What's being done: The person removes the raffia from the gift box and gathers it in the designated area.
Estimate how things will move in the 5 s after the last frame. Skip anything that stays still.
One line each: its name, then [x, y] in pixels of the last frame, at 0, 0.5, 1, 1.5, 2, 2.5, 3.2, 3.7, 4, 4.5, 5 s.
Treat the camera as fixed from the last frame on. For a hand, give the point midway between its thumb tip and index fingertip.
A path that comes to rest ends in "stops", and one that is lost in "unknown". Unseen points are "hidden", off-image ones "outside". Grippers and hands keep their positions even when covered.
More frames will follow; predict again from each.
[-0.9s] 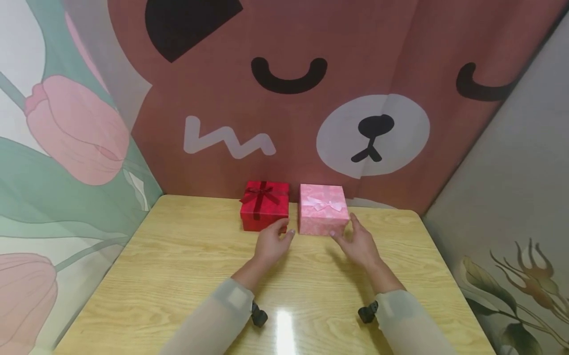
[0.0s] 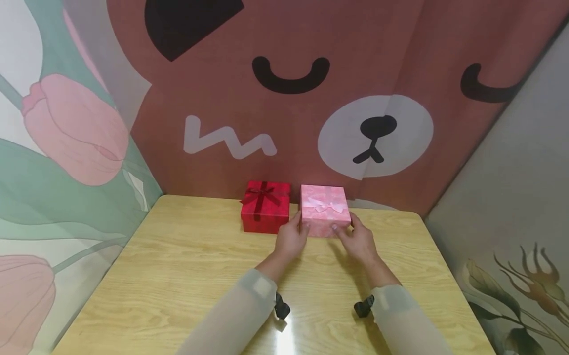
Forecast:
pink gift box lid with bow: [325, 203] [324, 204] [324, 207] [323, 212] [322, 217] [320, 222] [318, 232] [317, 239] [315, 243] [313, 246] [306, 246]
pink gift box base: [324, 230] [323, 230] [323, 232] [322, 238] [320, 245] [319, 251] [317, 261] [315, 269] [313, 273] [312, 277] [306, 278]
left hand: [307, 217] [306, 216] [304, 218] [303, 223] [301, 230] [299, 236] [297, 246] [293, 255] [292, 259] [289, 265] [282, 264]
right hand: [345, 218] [345, 218] [344, 221] [343, 227] [342, 233] [341, 239] [341, 250] [340, 259] [340, 264] [337, 267] [330, 267]

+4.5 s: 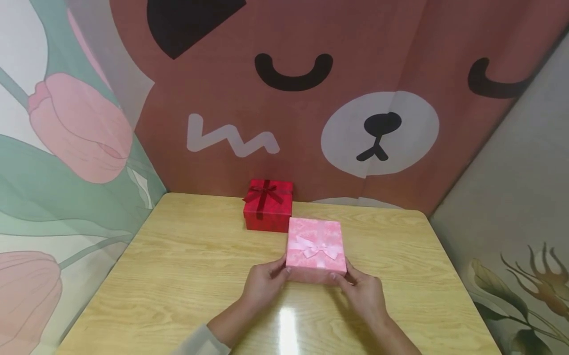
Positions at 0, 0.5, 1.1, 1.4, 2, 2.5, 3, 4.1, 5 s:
pink gift box lid with bow: [316, 245] [309, 245] [299, 242] [298, 243] [299, 237] [300, 231] [295, 225] [273, 228] [245, 230]
pink gift box base: [314, 276] [307, 277] [297, 275] [296, 274] [300, 247] stops
left hand: [291, 263] [285, 263] [276, 261] [274, 260] [274, 256] [274, 250] [267, 246] [244, 234] [215, 230]
right hand: [340, 266] [333, 266] [324, 263] [323, 262] [325, 259] [327, 254] [322, 249] [302, 245] [273, 250]

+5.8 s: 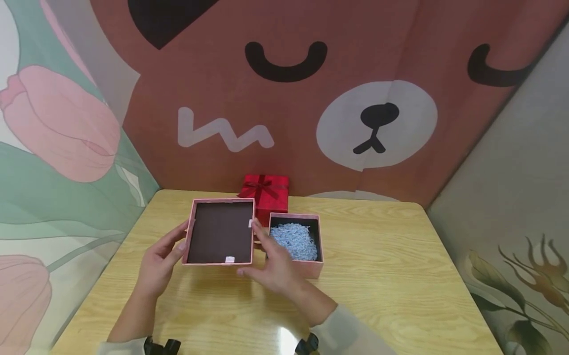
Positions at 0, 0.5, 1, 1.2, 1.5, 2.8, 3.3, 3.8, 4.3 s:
pink gift box lid with bow: [220, 232] [212, 232] [208, 233] [206, 233] [206, 233] [212, 235] [213, 231] stops
left hand: [188, 234] [182, 246] [184, 247] [183, 247] [184, 244] [193, 241] [195, 239] [193, 236] [190, 237]
right hand: [246, 246] [237, 244] [232, 243] [229, 243] [227, 242] [231, 242] stops

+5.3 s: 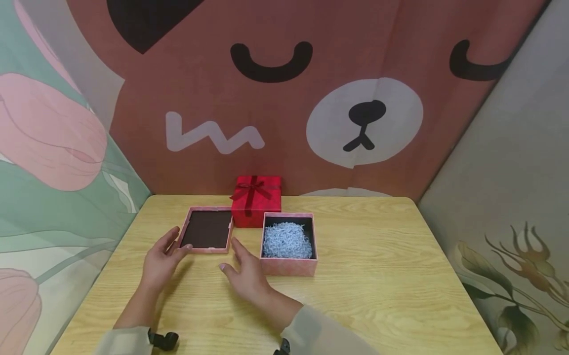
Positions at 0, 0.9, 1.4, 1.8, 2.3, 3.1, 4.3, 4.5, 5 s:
light blue raffia bundle: [287, 241] [287, 241] [287, 241] [287, 241] [287, 241] [275, 238] [270, 243] stops
left hand: [184, 236] [208, 237] [226, 238] [239, 239] [254, 240] [268, 243] [267, 248] stops
right hand: [228, 249] [245, 242] [265, 236] [273, 232] [281, 228] [275, 231] [268, 247] stops

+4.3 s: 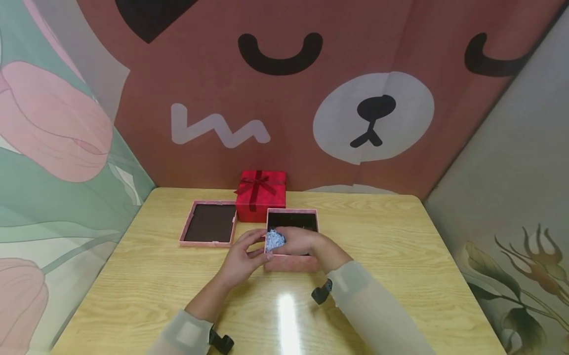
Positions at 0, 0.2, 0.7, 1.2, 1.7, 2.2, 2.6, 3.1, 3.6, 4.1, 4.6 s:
light blue raffia bundle: [276, 241] [276, 241] [278, 240] [292, 234] [304, 227] [323, 222] [339, 223] [352, 228] [362, 237] [372, 244] [374, 247]
right hand: [272, 243] [271, 245] [274, 241] [281, 226] [294, 213] [315, 204] [330, 207] [345, 212] [360, 221] [371, 229] [373, 230]

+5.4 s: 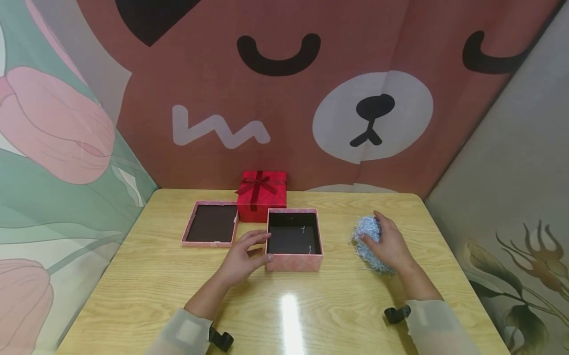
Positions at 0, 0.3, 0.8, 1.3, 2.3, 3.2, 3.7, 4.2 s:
pink gift box base: [294, 240] [294, 240] [294, 240] [294, 240] [294, 239] [305, 241] [313, 241] [316, 234]
left hand: [274, 247] [274, 246] [273, 246] [273, 246] [274, 246] [285, 248] [294, 246] [297, 237]
right hand: [372, 223] [369, 220] [356, 219] [333, 228] [316, 241] [328, 245] [336, 244] [338, 236]

